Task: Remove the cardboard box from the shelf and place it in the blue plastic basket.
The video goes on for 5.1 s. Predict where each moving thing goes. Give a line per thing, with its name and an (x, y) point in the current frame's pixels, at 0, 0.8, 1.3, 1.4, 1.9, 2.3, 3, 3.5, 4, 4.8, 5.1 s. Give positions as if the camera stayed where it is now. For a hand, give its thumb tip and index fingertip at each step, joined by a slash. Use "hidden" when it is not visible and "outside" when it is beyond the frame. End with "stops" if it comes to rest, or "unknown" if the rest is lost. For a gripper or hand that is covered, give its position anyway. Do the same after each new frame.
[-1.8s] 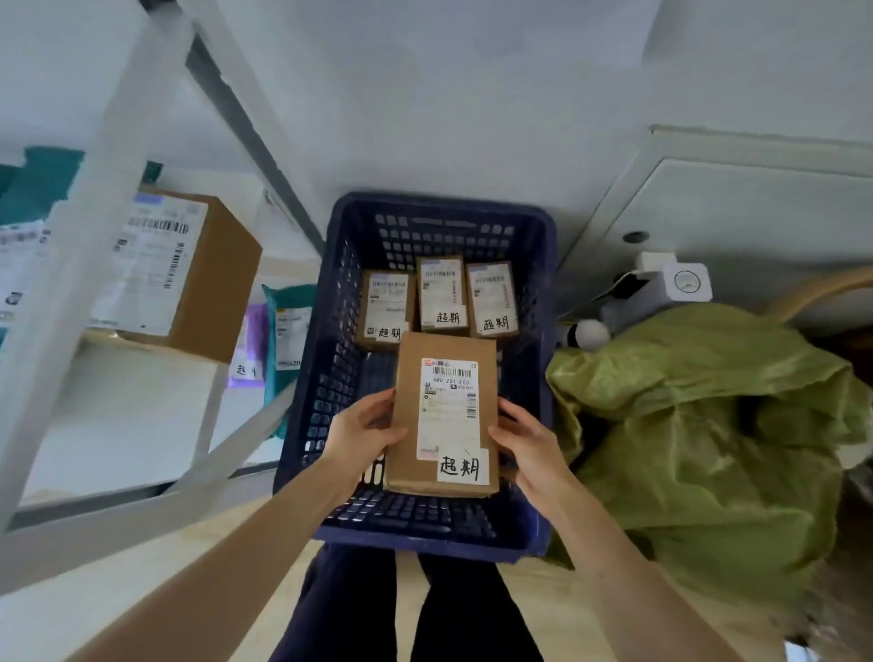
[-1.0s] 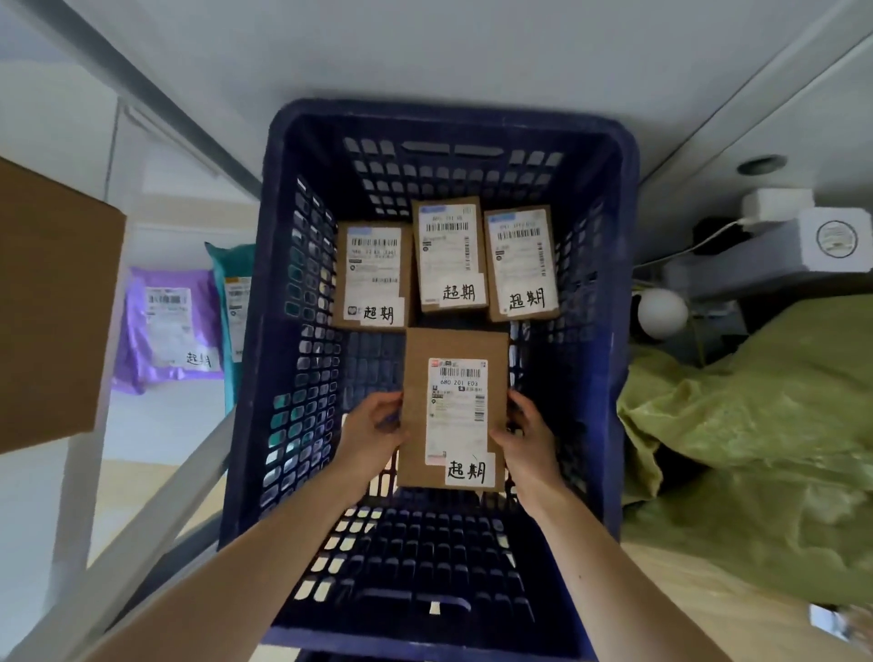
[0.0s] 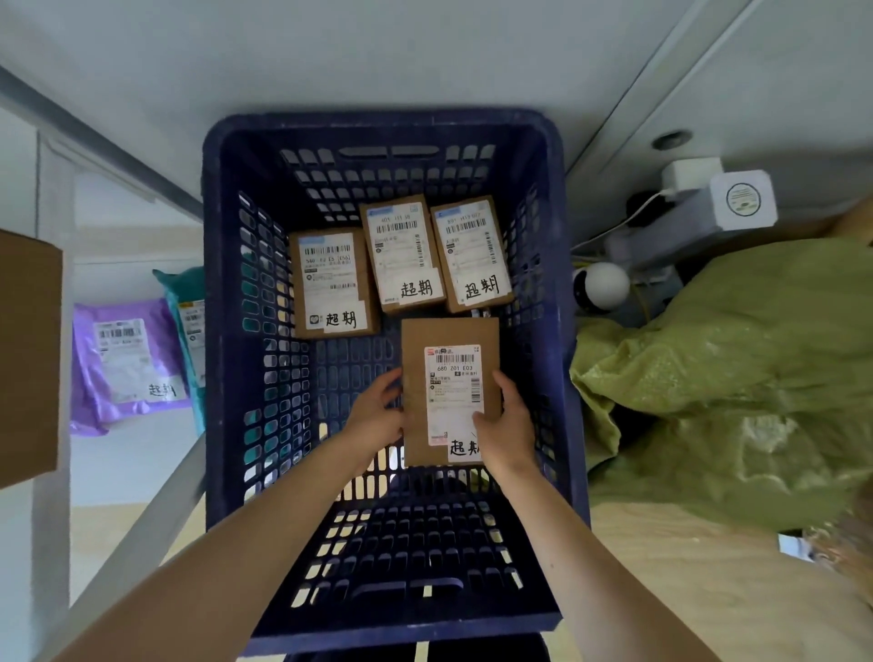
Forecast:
left hand: (422, 420)/(405, 368) (430, 445)/(427, 390) outside outside unknown
right hand: (477, 417)/(489, 370) (485, 449)/(493, 400) outside outside unknown

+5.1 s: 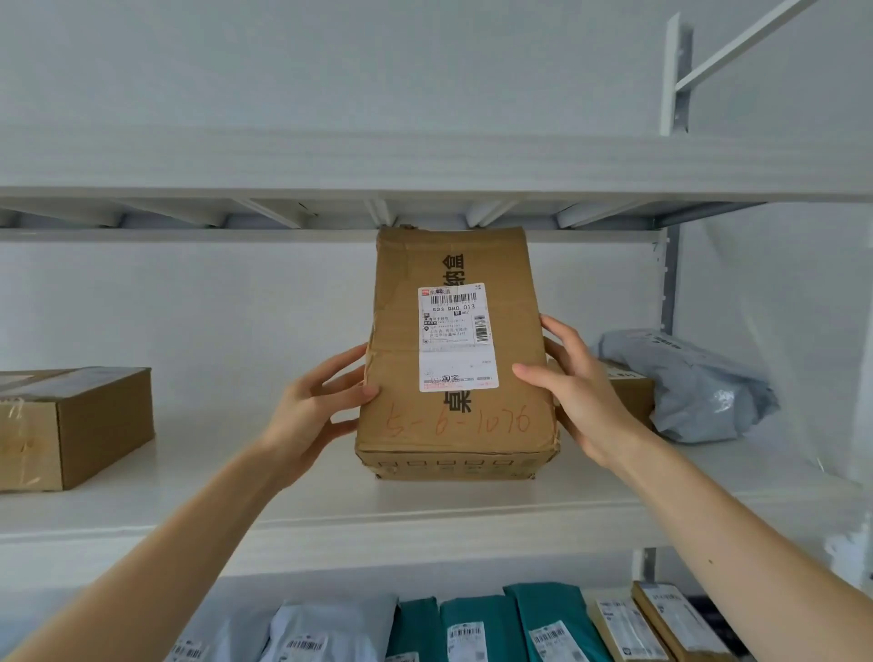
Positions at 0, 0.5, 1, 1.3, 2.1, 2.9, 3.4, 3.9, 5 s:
large printed cardboard box: (457, 358) (419, 394) (365, 412) (365, 409) (337, 411) stops
small cardboard box with blue-logo label: (628, 394) (628, 394) (628, 394) (628, 394) (628, 394) (606, 397) (593, 391) (605, 367) outside
left hand: (385, 390)/(377, 347) (347, 363)/(346, 352) (307, 365)/(306, 382) (308, 355)/(312, 343) (571, 315)/(559, 304) (587, 375)/(563, 383) (577, 374)/(560, 379) (590, 391)/(551, 358) outside/(798, 423)
right hand: (512, 363)/(530, 316) (470, 358)/(454, 351) (428, 367)/(425, 372) (430, 362)/(427, 363) (612, 320)/(600, 316) (617, 364)/(609, 368) (616, 378)/(606, 372) (626, 379)/(617, 346) outside

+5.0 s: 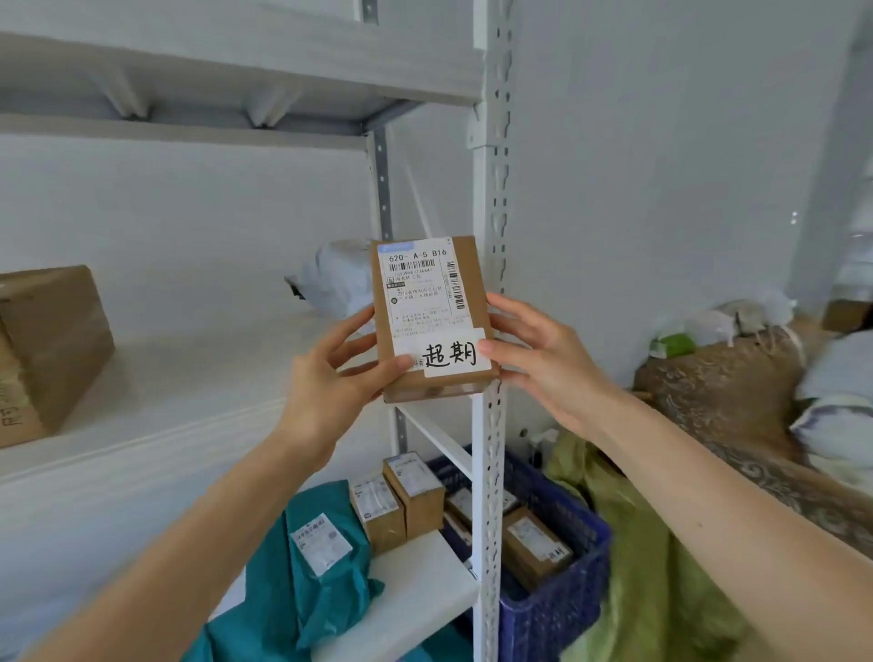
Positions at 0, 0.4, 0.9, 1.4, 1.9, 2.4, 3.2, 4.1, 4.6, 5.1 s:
small cardboard box with blue-logo label: (434, 318) (606, 365) (675, 433) (600, 453) (555, 476) (518, 516) (493, 567) stops
left hand: (411, 360)/(379, 300) (604, 401)/(563, 348) (690, 456)/(641, 426) (604, 463)/(574, 445) (561, 479)/(535, 471) (528, 522)/(498, 518) (503, 577)/(469, 569) (506, 579)/(474, 575) (507, 571)/(479, 566) (525, 510)/(510, 499)
right hand: (477, 348)/(478, 292) (656, 393)/(651, 346) (726, 454)/(708, 420) (633, 458)/(619, 435) (582, 475)/(568, 459) (545, 513)/(523, 496) (519, 565)/(497, 543) (518, 552)/(505, 543) (532, 541)/(518, 534) (544, 498)/(528, 488)

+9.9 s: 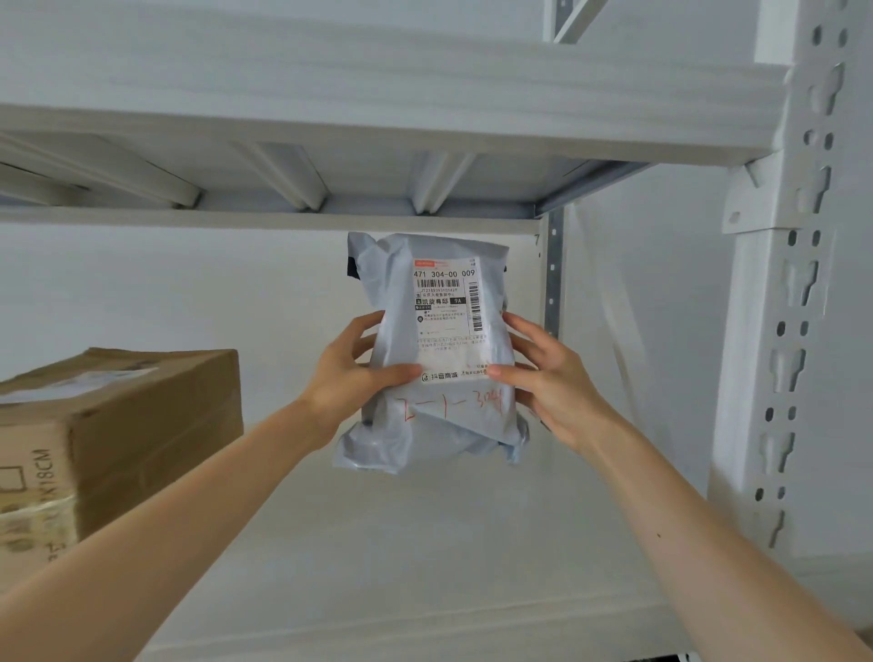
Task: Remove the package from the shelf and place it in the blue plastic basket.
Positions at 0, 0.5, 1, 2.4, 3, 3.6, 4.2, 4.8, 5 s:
bulky gray mailer with red-logo label: (434, 351) (396, 365) (374, 424) (386, 428) (386, 428) hidden hidden hidden hidden
left hand: (422, 371)/(395, 316) (382, 369)/(358, 322) (348, 380)/(350, 386) outside outside unknown
right hand: (487, 373)/(496, 317) (450, 368)/(460, 320) (417, 393)/(422, 381) (225, 575)/(256, 472) outside outside outside outside outside

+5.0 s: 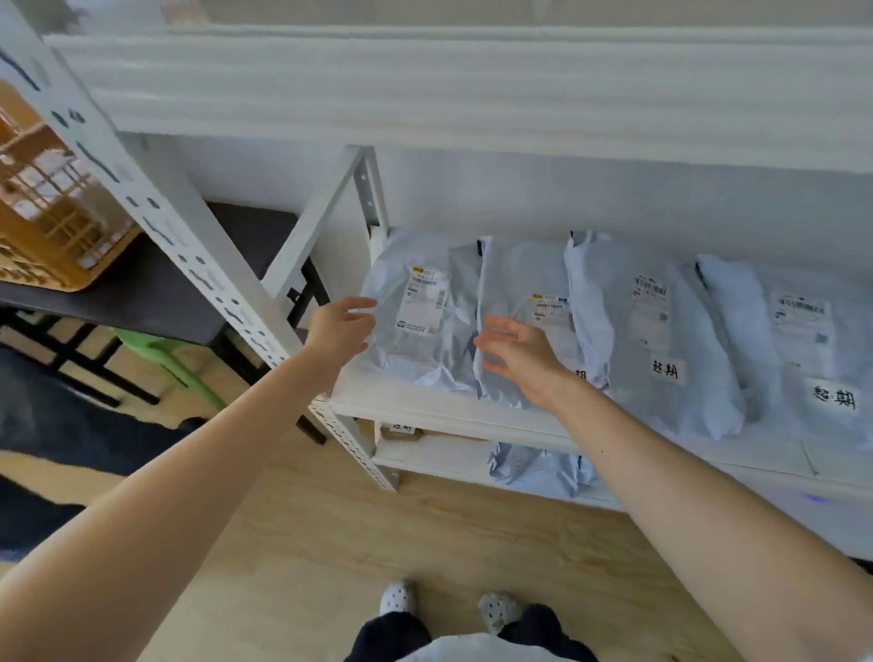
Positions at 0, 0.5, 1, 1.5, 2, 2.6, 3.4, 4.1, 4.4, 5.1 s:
flat gray mailer with yellow-logo label: (423, 308) (423, 308) (424, 311) (428, 315) (420, 319) (410, 297) (449, 294) (446, 306) (422, 308) (400, 322)
left hand: (369, 320)/(376, 303) (382, 298)/(387, 283) (395, 308)/(387, 278) (388, 308)/(391, 302) (381, 297)/(384, 305) (364, 268)/(368, 277) (389, 282)/(393, 289) (386, 296)/(392, 304) (368, 288)/(370, 296) (347, 301)/(351, 307)
right hand: (475, 341)/(483, 321) (443, 328)/(462, 304) (434, 321)/(449, 282) (447, 327)/(455, 311) (463, 319)/(459, 328) (449, 285)/(444, 289) (491, 281)/(485, 277) (486, 292)/(481, 288) (457, 286)/(451, 284) (434, 304)/(425, 299)

